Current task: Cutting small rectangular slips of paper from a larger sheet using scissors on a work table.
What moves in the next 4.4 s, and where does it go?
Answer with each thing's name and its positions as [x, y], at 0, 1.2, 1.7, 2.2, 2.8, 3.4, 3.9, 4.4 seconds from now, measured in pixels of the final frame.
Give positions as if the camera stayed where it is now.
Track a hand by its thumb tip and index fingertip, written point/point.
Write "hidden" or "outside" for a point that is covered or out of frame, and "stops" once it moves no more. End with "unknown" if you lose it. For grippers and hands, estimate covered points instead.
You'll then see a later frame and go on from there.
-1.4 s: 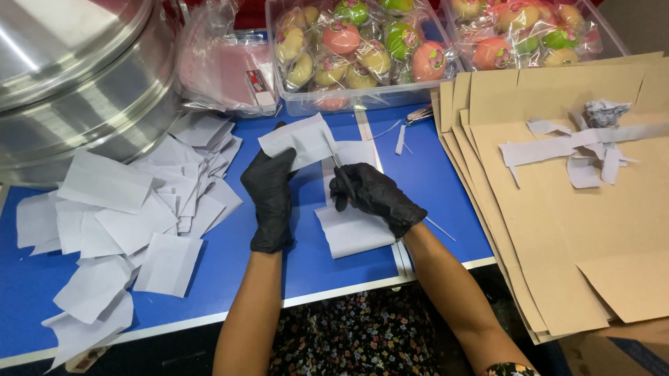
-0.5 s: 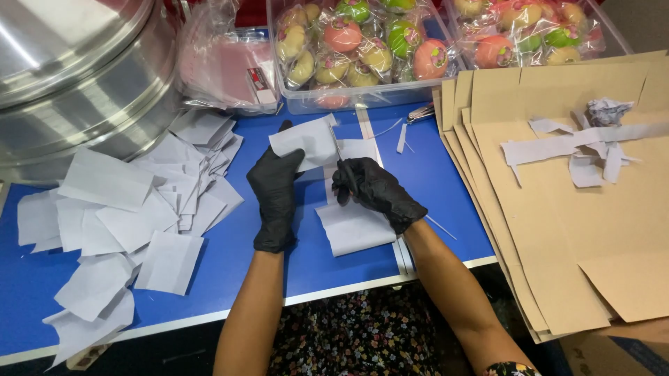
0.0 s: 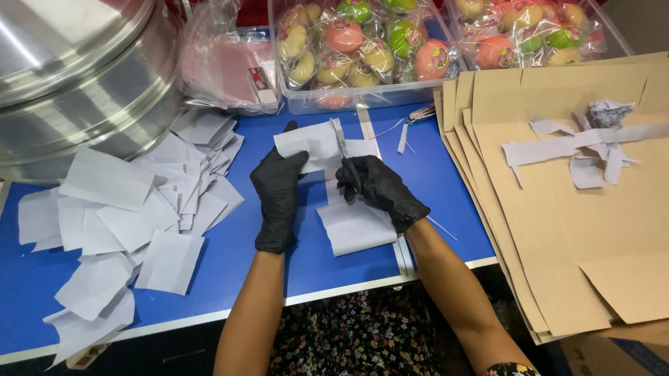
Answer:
orange and black scissors: [346, 160] [363, 196] [380, 159] [397, 206] [391, 197] [390, 194] [391, 193] [395, 223]
small white paper slip: [309, 146] hidden [127, 227] stops
long folded white paper strip: [354, 213] [328, 247] [346, 197] [353, 198] [346, 177] [349, 176] [357, 176] [333, 183]
left hand: [309, 142]/[286, 131] [151, 206]/[95, 168] [319, 238]/[306, 220] [344, 252]/[335, 221] [332, 226]/[310, 208] [330, 215]/[308, 205] [325, 206]/[304, 201] [307, 224]/[282, 219]
right hand: [339, 178]/[338, 185] [360, 209]/[357, 189] [376, 179]/[382, 155] [376, 216]/[383, 202] [379, 198]/[386, 195] [384, 202]/[391, 192] [386, 201]/[396, 191] [370, 224]/[393, 212]

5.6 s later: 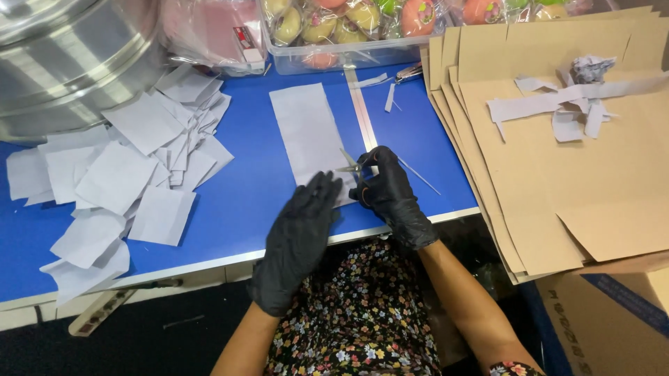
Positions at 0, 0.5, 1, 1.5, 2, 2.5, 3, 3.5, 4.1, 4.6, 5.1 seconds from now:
orange and black scissors: [358, 169] [342, 215] [349, 200] [343, 206] [380, 136] [382, 117] [384, 106] [329, 148] [327, 148] [329, 142] [332, 145]
long folded white paper strip: [310, 144] [308, 142] [305, 143] [294, 137] [275, 109] [284, 123] [268, 97] [264, 80] [252, 88] [251, 89] [254, 96]
left hand: [326, 207]/[333, 177] [333, 233]/[332, 195] [308, 214]/[316, 189] [271, 184]/[270, 161] [315, 164]/[321, 154] [312, 161]/[312, 162] [299, 126]/[299, 136] [305, 102]/[311, 101] [315, 121]/[304, 101] [296, 103]/[306, 101] [317, 115]/[315, 110]
right hand: [357, 186]/[361, 166] [340, 210]/[343, 191] [353, 204]/[354, 189] [333, 203]/[333, 184] [333, 141]/[356, 133] [342, 119]/[366, 112] [346, 129]/[348, 112] [332, 178]/[328, 162] [336, 176]/[330, 171] [336, 154]/[339, 191] [348, 164]/[340, 176]

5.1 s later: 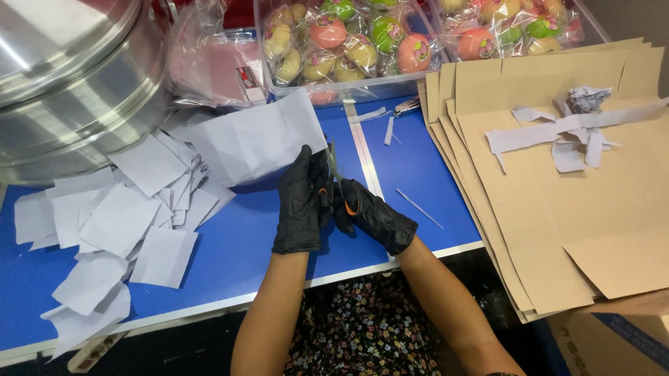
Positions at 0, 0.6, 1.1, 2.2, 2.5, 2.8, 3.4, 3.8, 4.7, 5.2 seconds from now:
orange and black scissors: [336, 178] [333, 175] [341, 173] [361, 159] [340, 188] [334, 196] [328, 199] [326, 197] [327, 196] [332, 195]
long folded white paper strip: [259, 138] [259, 143] [271, 150] [274, 159] [259, 162] [252, 163] [245, 167] stops
left hand: [321, 154]/[319, 148] [310, 149]/[311, 154] [320, 160]/[317, 163] [313, 183]/[315, 173] [311, 187]/[312, 168] [309, 193]/[305, 172] [299, 181]/[304, 167] [294, 179]/[303, 166] [293, 179]/[299, 168] [287, 181]/[294, 173]
right hand: [353, 197]/[344, 208] [366, 193]/[349, 191] [372, 191]/[352, 181] [370, 154]/[336, 189] [356, 171]/[328, 199] [357, 177]/[331, 202] [356, 181]/[333, 203] [356, 184]/[334, 204] [361, 184]/[343, 200] [361, 184]/[345, 198]

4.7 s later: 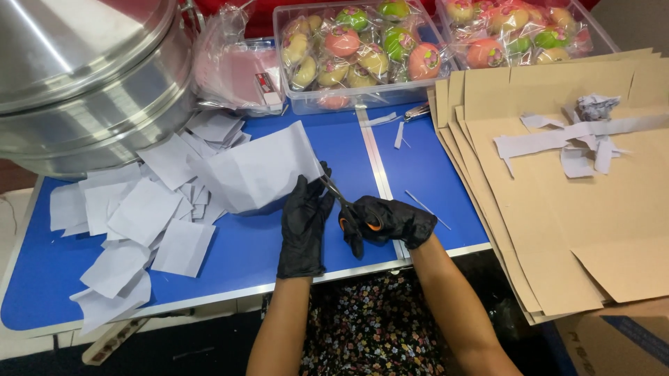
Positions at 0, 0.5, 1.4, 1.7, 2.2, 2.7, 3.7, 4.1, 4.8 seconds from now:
orange and black scissors: [339, 196] [343, 195] [364, 171] [396, 143] [409, 138] [353, 184] [404, 142] [484, 121] [370, 177]
long folded white paper strip: [261, 168] [260, 170] [300, 160] [305, 159] [347, 158] [381, 110] [357, 155] [337, 158] [326, 139]
left hand: [306, 179]/[312, 169] [300, 181]/[307, 174] [336, 183]/[335, 188] [337, 188]/[336, 188] [325, 189]/[328, 196] [307, 163]/[315, 153] [327, 160]/[324, 135] [314, 160]/[309, 147] [312, 166]/[304, 152]
right hand: [372, 185]/[354, 201] [371, 186]/[355, 200] [364, 177]/[351, 188] [379, 151]/[367, 158] [368, 146]/[387, 126] [358, 169]/[365, 156] [373, 156]/[395, 141] [458, 120]/[491, 116] [351, 175]/[363, 173]

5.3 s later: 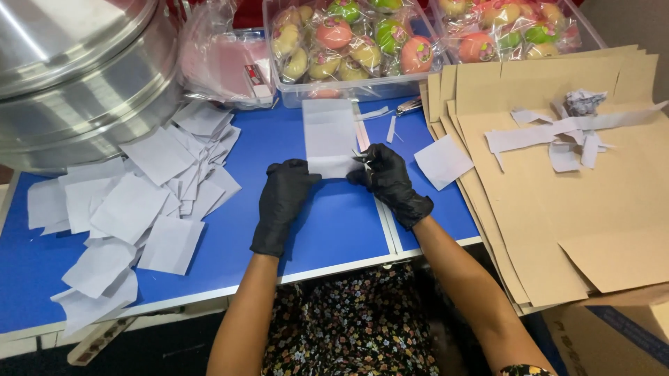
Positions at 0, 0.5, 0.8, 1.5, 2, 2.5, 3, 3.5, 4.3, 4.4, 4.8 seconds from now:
orange and black scissors: [366, 160] [367, 156] [360, 158] [352, 160] [358, 156] [352, 159] [355, 165] [360, 161] [338, 160] [343, 159] [331, 196]
long folded white paper strip: [330, 140] [335, 143] [326, 153] [323, 159] [318, 153] [325, 156] [322, 157] [327, 158] [328, 157] [329, 158] [323, 159]
left hand: [312, 180]/[316, 160] [314, 172]/[313, 176] [320, 179]/[310, 186] [320, 180]/[307, 187] [324, 186]/[308, 191] [323, 188]/[304, 192] [321, 190]/[298, 192] [319, 193]/[294, 193] [322, 198]/[328, 171] [324, 207]/[330, 176] [327, 214]/[320, 183]
right hand: [357, 170]/[365, 159] [359, 172]/[367, 162] [358, 174]/[365, 162] [348, 178]/[358, 151] [352, 171]/[364, 152] [350, 171]/[363, 151] [352, 180]/[361, 157] [359, 175]/[370, 154] [336, 174]/[346, 152] [342, 173]/[351, 152] [337, 199]/[341, 180]

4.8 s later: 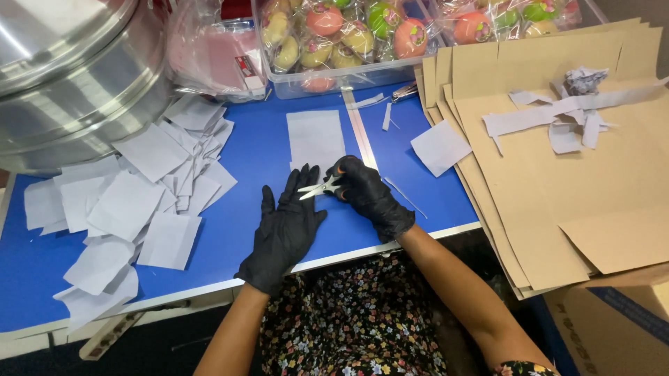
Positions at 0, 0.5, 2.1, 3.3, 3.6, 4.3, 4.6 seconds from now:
orange and black scissors: [327, 186] [339, 158] [321, 182] [323, 161] [313, 166] [316, 164] [320, 162]
long folded white paper strip: [317, 148] [307, 145] [279, 150] [252, 115] [252, 117] [258, 119] [259, 121]
left hand: [323, 204]/[315, 173] [275, 179]/[293, 165] [282, 156]/[303, 149] [292, 158]/[269, 128] [293, 159]/[278, 133] [300, 162]/[288, 137] [292, 157]/[281, 132]
right hand: [333, 189]/[336, 169] [342, 168]/[344, 146] [337, 136]/[353, 120] [311, 174]/[309, 179] [326, 186]/[323, 181] [334, 190]/[323, 182] [325, 182]/[311, 168]

